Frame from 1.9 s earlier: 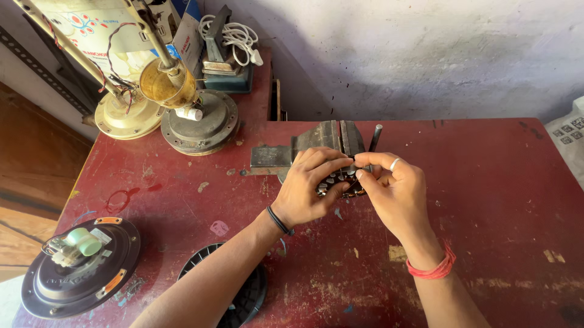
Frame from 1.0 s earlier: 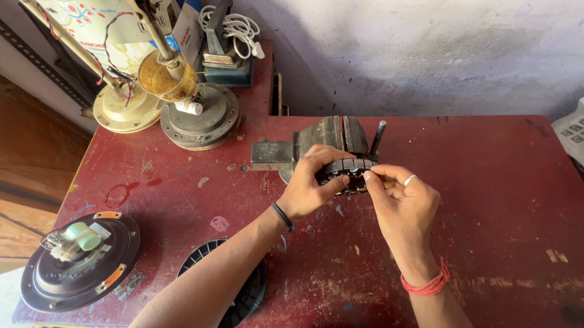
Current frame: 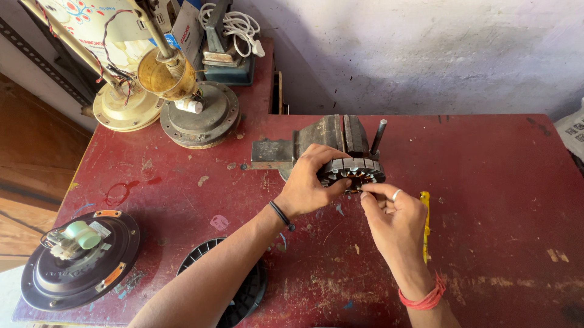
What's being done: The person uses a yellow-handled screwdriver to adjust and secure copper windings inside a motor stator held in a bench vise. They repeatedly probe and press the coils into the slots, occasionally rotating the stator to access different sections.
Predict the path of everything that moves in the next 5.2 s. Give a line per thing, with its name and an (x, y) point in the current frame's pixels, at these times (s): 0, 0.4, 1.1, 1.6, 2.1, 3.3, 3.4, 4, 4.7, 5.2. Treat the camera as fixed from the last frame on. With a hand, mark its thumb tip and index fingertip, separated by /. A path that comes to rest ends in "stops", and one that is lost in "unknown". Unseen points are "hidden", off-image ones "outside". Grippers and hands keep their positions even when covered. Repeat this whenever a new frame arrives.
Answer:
yellow-handled screwdriver: (426, 228) (426, 228) (426, 228) (425, 230) (472, 150) (446, 153) (436, 137) (438, 148) (432, 138) (406, 131)
thin copper wire strand: (360, 190) (369, 192) (345, 228) (325, 241) stops
left hand: (346, 183)/(347, 159) (348, 181)/(349, 151) (351, 180)/(350, 148) (349, 180)/(346, 142) stops
right hand: (366, 195)/(363, 188) (376, 198)/(371, 192) (343, 274)/(335, 271) (422, 256)/(435, 251) (422, 193)/(428, 181) (384, 165)/(399, 156) (381, 161)/(394, 149) (380, 165)/(391, 155) (378, 161)/(387, 150) (364, 160)/(363, 155)

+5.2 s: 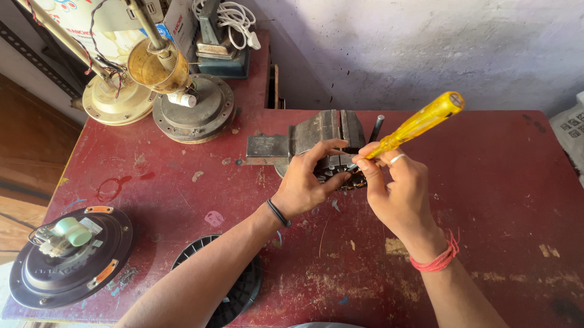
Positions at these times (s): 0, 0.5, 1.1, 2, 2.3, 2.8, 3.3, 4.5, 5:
yellow-handled screwdriver: (408, 130) (396, 128) (397, 136) (345, 126) (407, 129) (429, 137) (340, 128) (445, 141) (507, 164)
right hand: (362, 159)/(362, 154) (359, 159)/(358, 157) (361, 161)/(358, 160) (353, 160)/(348, 160) (365, 160)/(360, 157) (370, 159)/(367, 161) (348, 159)/(346, 159) (385, 158)/(383, 159) (456, 170)/(450, 167)

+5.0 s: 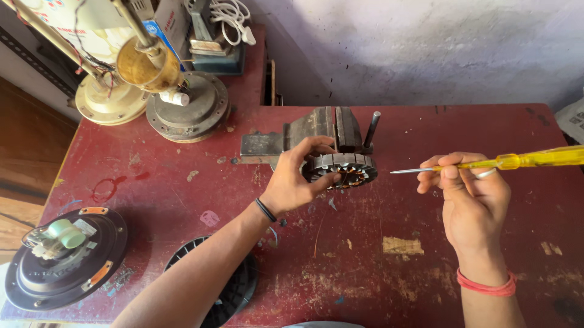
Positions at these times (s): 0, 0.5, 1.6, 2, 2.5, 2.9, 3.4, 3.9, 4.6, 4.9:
yellow-handled screwdriver: (504, 162) (453, 85) (380, 81) (360, 85) (424, 85) (411, 129) (432, 140) (429, 178) (408, 226) (408, 226)
thin copper wire strand: (318, 240) (318, 240) (318, 240) (318, 240) (318, 240) (318, 240) (318, 240) (318, 240) (318, 240) (327, 195)
left hand: (337, 178)/(333, 141) (339, 178)/(332, 160) (340, 179)/(336, 160) (339, 180)/(336, 158) (339, 183)/(337, 155) (338, 181)/(338, 155) (340, 180)/(339, 157) (325, 180)/(332, 144) (311, 184)/(326, 161) (310, 189)/(332, 167)
right hand: (450, 168)/(445, 165) (402, 119)/(394, 120) (351, 127)/(351, 130) (344, 133)/(344, 136) (369, 122)/(365, 123) (360, 152)/(354, 158) (370, 153)/(366, 157) (421, 203)/(417, 214) (390, 208)/(392, 206) (336, 192)/(335, 188)

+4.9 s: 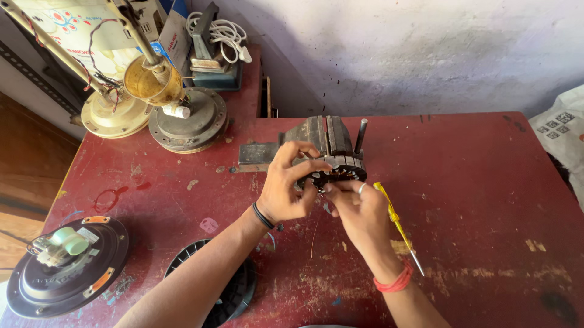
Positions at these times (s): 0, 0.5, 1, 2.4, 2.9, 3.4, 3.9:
black spool of copper wire: (224, 288) (224, 288) (224, 288) (231, 277) (234, 249) (242, 193) (129, 204)
thin copper wire strand: (322, 196) (329, 209) (345, 169) hidden hidden hidden (388, 173)
left hand: (306, 188)/(325, 167) (335, 196)/(333, 185) (334, 184)/(321, 166) (220, 296)/(236, 238) (187, 245)/(213, 198) (219, 230)/(178, 167) (157, 262)/(154, 189)
right hand: (330, 192)/(330, 189) (335, 212)/(333, 211) (348, 168)/(347, 168) (252, 307)/(241, 250) (331, 224)/(271, 230) (338, 262)/(329, 274) (499, 215)/(490, 233)

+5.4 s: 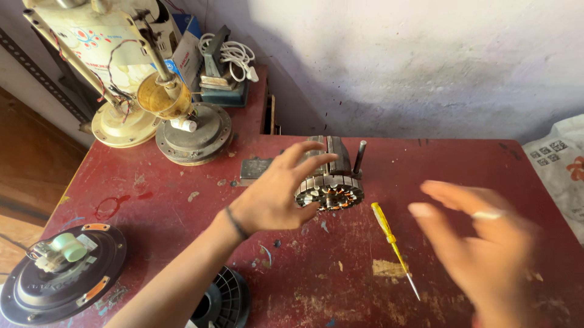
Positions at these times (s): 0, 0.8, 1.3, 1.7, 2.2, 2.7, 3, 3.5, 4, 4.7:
thin copper wire strand: hidden (351, 197) (337, 171) (334, 170) (349, 178) (351, 184) (352, 197) (353, 208) (355, 209) (326, 270)
left hand: (313, 208)/(335, 154) (338, 208)/(342, 200) (337, 200)/(332, 175) (329, 194)/(332, 175) (321, 196)/(327, 173) (335, 203)/(335, 177) (337, 202)/(335, 174) (335, 201)/(333, 172) (336, 201)/(332, 176) (338, 201)/(335, 176)
right hand: (423, 209)/(438, 189) (359, 196)/(360, 190) (343, 172)/(345, 165) (340, 172)/(339, 167) (354, 181)/(354, 176) (355, 186)/(358, 180) (356, 198)/(358, 194) (356, 211)/(359, 207) (358, 214)/(361, 210) (328, 302)/(324, 301)

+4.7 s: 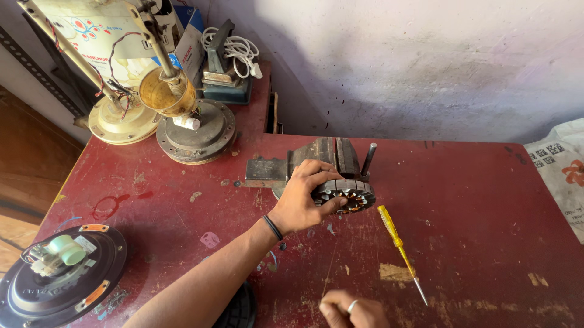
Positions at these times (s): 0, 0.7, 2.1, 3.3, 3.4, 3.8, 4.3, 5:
thin copper wire strand: (328, 273) (337, 211) (348, 180) (363, 207) (365, 211) (364, 219) (334, 250) hidden
left hand: (344, 205)/(341, 179) (330, 203)/(344, 176) (345, 208)/(345, 185) (341, 206)/(340, 179) stops
right hand: (330, 306)/(326, 304) (343, 213)/(342, 213) (354, 180)/(355, 174) (367, 209)/(367, 206) (369, 215)/(367, 211) (368, 226)/(368, 224) (335, 275)/(335, 279) (352, 299)/(351, 288)

